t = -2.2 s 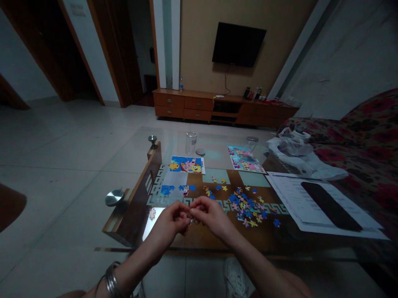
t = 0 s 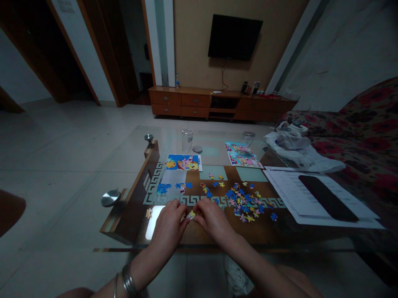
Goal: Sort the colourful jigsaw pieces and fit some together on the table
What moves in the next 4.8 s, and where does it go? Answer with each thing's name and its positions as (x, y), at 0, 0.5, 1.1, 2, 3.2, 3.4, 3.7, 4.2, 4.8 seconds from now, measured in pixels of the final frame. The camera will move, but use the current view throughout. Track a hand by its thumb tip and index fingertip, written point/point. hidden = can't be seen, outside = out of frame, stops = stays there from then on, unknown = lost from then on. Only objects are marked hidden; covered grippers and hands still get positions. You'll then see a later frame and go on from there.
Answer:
left hand: (184, 217)/(187, 216) (181, 228)/(190, 218) (181, 228)/(189, 220) (180, 225)/(194, 222) (173, 233)/(190, 225) (173, 234)/(190, 225) (174, 229)/(187, 223) stops

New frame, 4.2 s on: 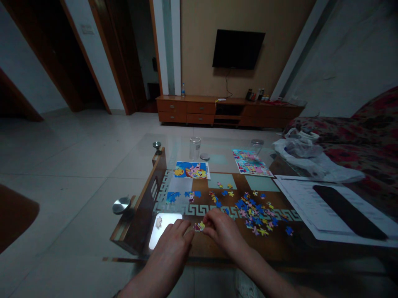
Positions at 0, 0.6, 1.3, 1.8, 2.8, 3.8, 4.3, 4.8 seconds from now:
dark pink patterned jigsaw piece: (197, 227) (197, 227) (197, 227) (197, 227) (197, 227) (198, 229) (189, 223) (192, 229)
left hand: (186, 241)/(196, 235) (185, 240)/(196, 236) (185, 241)/(196, 236) (185, 240)/(196, 236) (185, 241)/(196, 235) (196, 232)/(197, 236) (190, 227)/(191, 225) (188, 235)/(194, 234)
right hand: (207, 231)/(205, 226) (207, 231)/(205, 226) (207, 231)/(205, 226) (207, 231)/(205, 227) (207, 230)/(206, 227) (202, 232)/(202, 234) (205, 226)/(202, 232) (207, 228)/(203, 223)

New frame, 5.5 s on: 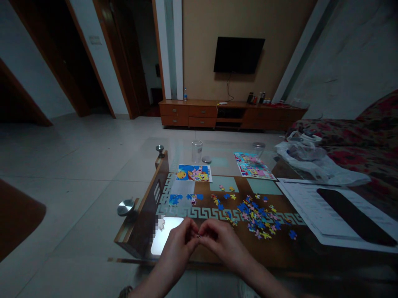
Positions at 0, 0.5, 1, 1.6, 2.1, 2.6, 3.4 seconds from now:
dark pink patterned jigsaw piece: (198, 236) (240, 207) (266, 205) (270, 202) (265, 198) (256, 200) hidden
pale pink and yellow jigsaw piece: (161, 223) (161, 223) (160, 224) (170, 229) (194, 236) (199, 236) (207, 237)
left hand: (200, 238)/(197, 236) (200, 274)/(208, 272) (157, 228)/(162, 221) (168, 232)/(170, 232) (192, 241)/(197, 242) (203, 239)/(209, 239) (212, 284)/(226, 269)
right hand: (201, 241)/(199, 241) (244, 204)/(241, 207) (270, 205)/(267, 208) (275, 203)/(268, 203) (268, 199)/(262, 198) (260, 204)/(255, 201) (251, 202)/(243, 197)

